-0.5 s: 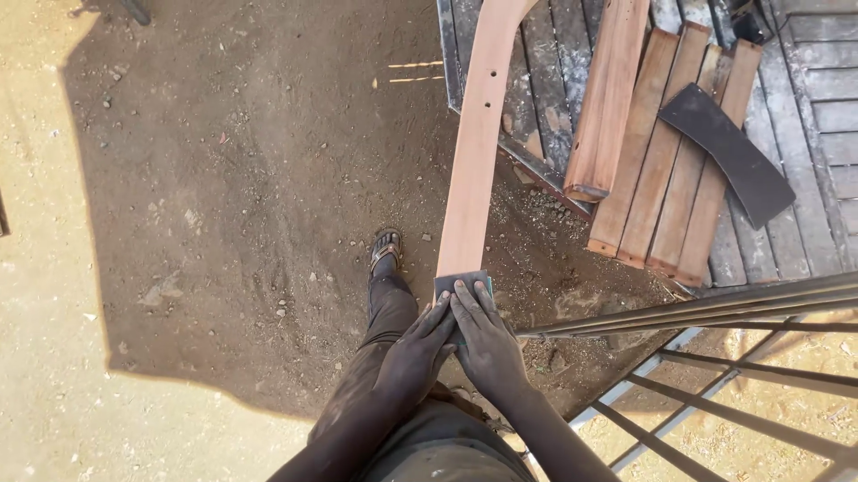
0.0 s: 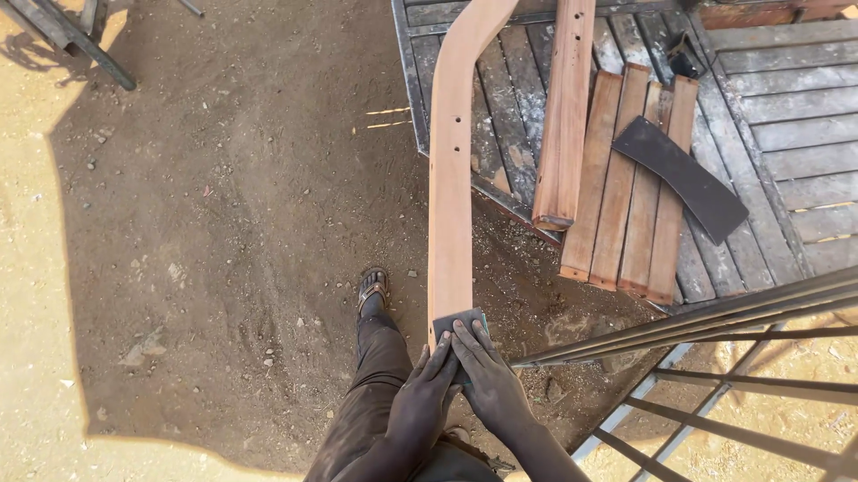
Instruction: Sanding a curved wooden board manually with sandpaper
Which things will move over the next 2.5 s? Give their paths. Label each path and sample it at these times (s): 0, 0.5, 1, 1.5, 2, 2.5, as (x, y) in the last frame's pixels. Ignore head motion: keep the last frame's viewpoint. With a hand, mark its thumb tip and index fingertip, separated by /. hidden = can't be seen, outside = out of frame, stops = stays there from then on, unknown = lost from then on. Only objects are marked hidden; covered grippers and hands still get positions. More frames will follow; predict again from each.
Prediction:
dark sandpaper block: (461, 335) (478, 345) (450, 153) (453, 114) (468, 288) (463, 167)
left hand: (458, 387)/(460, 347) (471, 396)/(473, 358) (449, 181)/(450, 163) (450, 137)/(452, 121) (462, 332)/(464, 296) (461, 200)/(463, 180)
right hand: (460, 378)/(452, 333) (479, 391)/(467, 345) (455, 186)/(448, 159) (455, 140)/(448, 116) (464, 324)/(459, 287) (462, 204)/(456, 173)

